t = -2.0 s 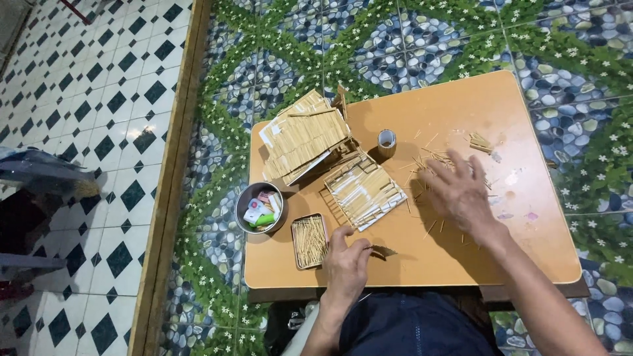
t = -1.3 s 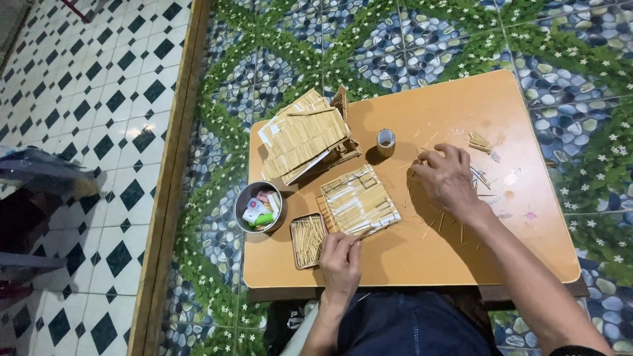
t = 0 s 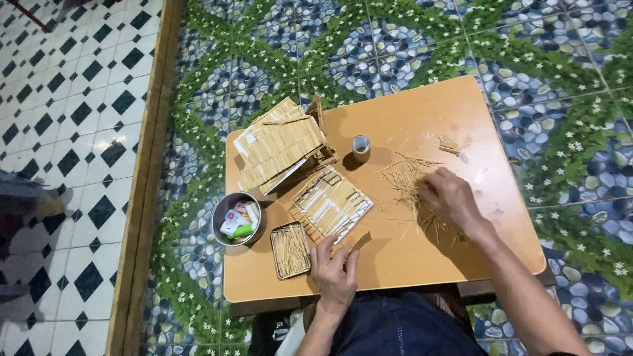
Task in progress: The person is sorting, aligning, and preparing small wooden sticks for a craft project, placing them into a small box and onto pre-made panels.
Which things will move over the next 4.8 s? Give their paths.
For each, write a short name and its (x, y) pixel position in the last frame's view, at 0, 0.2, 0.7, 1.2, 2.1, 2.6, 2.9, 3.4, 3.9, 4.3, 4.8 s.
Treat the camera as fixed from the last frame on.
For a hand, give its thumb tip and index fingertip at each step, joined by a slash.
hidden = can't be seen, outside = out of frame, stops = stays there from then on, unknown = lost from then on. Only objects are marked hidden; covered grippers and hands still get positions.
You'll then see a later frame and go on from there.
left hand: (354, 249)/(350, 248) (354, 249)/(350, 248) (350, 247)/(345, 246) (350, 247)/(345, 246) (349, 247)/(345, 246) (349, 246)/(344, 245) (349, 247)/(343, 242) (348, 245)/(336, 233) (412, 205)/(413, 197) (400, 200)/(402, 194) (403, 200)/(405, 191)
right hand: (419, 191)/(419, 183) (434, 167)/(431, 158) (450, 148)/(449, 150) (443, 138)/(451, 138) (434, 154)/(431, 157) (445, 157)/(442, 143) (448, 152)/(448, 154) (450, 150)/(451, 159) (413, 216)/(413, 213) (451, 161)/(451, 165) (456, 162)/(452, 167)

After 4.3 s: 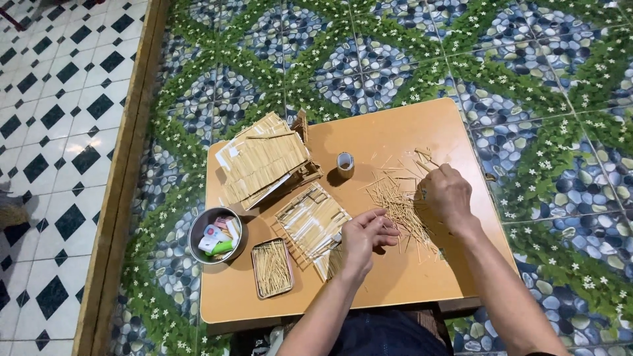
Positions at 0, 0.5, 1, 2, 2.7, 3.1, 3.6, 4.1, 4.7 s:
small bunch of thin wooden sticks: (386, 216) (386, 215) (387, 227) (378, 245) (378, 245) (380, 242) (386, 231) (373, 243) (374, 251)
left hand: (381, 218)/(383, 211) (384, 218)/(387, 209) (386, 223)/(387, 220) (377, 246)/(381, 246) (378, 246)/(382, 248) (377, 243)/(382, 244) (382, 229)/(385, 228) (370, 243)/(375, 247) (369, 252)/(375, 254)
right hand: (430, 179)/(431, 184) (435, 180)/(432, 185) (395, 229)/(399, 229) (392, 168)/(391, 169) (409, 159)/(408, 170) (411, 177)/(407, 167) (390, 239)/(390, 237) (401, 203)/(405, 191) (418, 185)/(416, 165)

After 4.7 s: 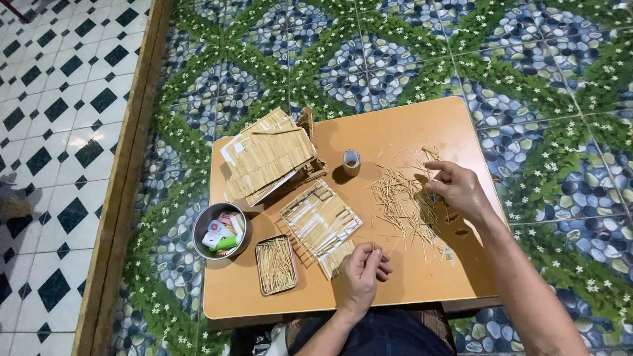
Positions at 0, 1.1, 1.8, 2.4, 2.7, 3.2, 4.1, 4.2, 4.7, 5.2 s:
right hand: (426, 185)/(424, 165) (429, 195)/(428, 177) (428, 194)/(426, 188) (412, 174)/(415, 177) (430, 157)/(428, 163) (409, 183)/(411, 171) (430, 194)/(428, 201) (431, 195)/(427, 195) (434, 211)/(424, 212) (427, 217)/(427, 218)

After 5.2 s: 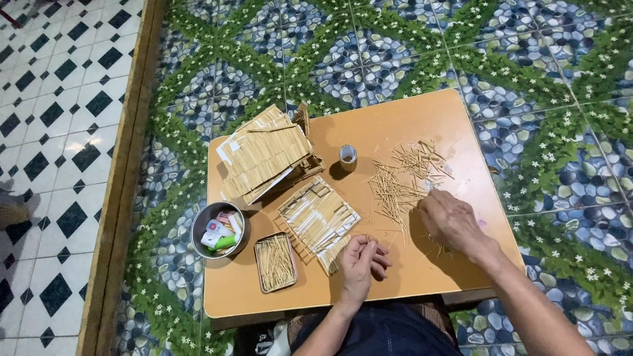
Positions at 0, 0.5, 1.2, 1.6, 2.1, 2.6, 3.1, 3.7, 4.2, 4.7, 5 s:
small bunch of thin wooden sticks: (376, 242) (378, 244) (389, 256) (368, 261) (371, 259) (374, 260) (374, 261) (379, 261) (381, 265) (368, 261) (368, 258)
left hand: (373, 242)/(377, 246) (381, 242)/(384, 249) (392, 255)/(393, 257) (367, 254)/(369, 258) (369, 253)/(370, 258) (373, 253)/(373, 259) (372, 253)/(373, 259) (379, 253)/(379, 257) (382, 262)/(385, 263) (368, 254)/(370, 258) (372, 255)/(373, 257)
right hand: (423, 210)/(424, 211) (422, 211)/(428, 211) (394, 261)/(396, 255) (398, 251)/(411, 240) (418, 231)/(417, 236) (414, 232)/(418, 235) (417, 230)/(419, 230) (411, 249)/(414, 255) (389, 271)/(393, 274) (403, 238)/(397, 237) (384, 250)/(388, 259)

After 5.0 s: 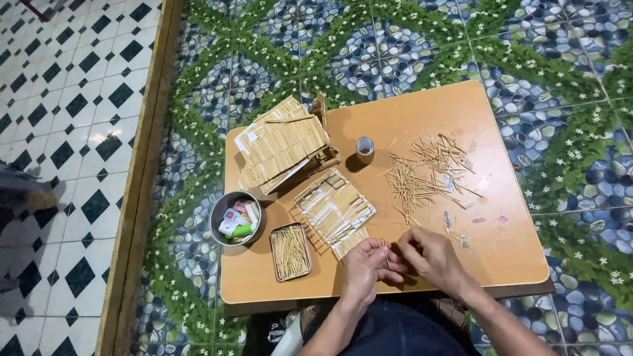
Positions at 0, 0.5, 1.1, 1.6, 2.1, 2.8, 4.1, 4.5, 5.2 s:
small bunch of thin wooden sticks: (385, 250) (382, 252) (377, 251) (383, 244) (377, 251) (386, 246) (386, 245) (367, 244) (380, 251)
left hand: (389, 247)/(389, 249) (384, 244)/(384, 244) (377, 243)/(378, 245) (386, 243)/(387, 243) (381, 245)/(382, 245) (390, 247)/(390, 236) (391, 246)/(387, 232) (370, 244)/(367, 235) (382, 251)/(382, 247)
right hand: (401, 243)/(405, 252) (404, 227)/(400, 221) (413, 225)/(414, 232) (388, 234)/(390, 241) (406, 219)/(400, 218) (411, 226)/(410, 228) (407, 226)/(405, 228) (405, 253)/(406, 252) (383, 251)/(384, 254)

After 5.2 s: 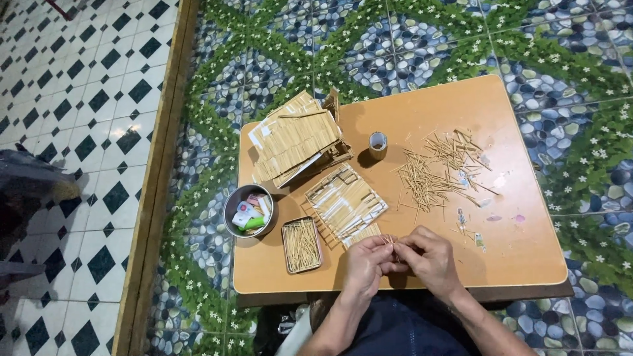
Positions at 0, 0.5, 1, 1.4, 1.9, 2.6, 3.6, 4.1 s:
small bunch of thin wooden sticks: (392, 245) (373, 241) (386, 247) (390, 252) (388, 247) (393, 244) (354, 252) hidden
left hand: (393, 246)/(393, 242) (372, 235)/(374, 234) (387, 241)/(388, 242) (392, 246)/(394, 248) (392, 242)/(393, 243) (395, 239)/(398, 242) (358, 248)/(362, 246) (288, 243)/(290, 234)
right hand: (395, 246)/(395, 248) (406, 242)/(396, 241) (404, 242)/(406, 251) (400, 261)/(398, 252) (451, 232)/(443, 235) (408, 223)/(422, 219) (403, 244)/(398, 232) (414, 246)/(410, 234)

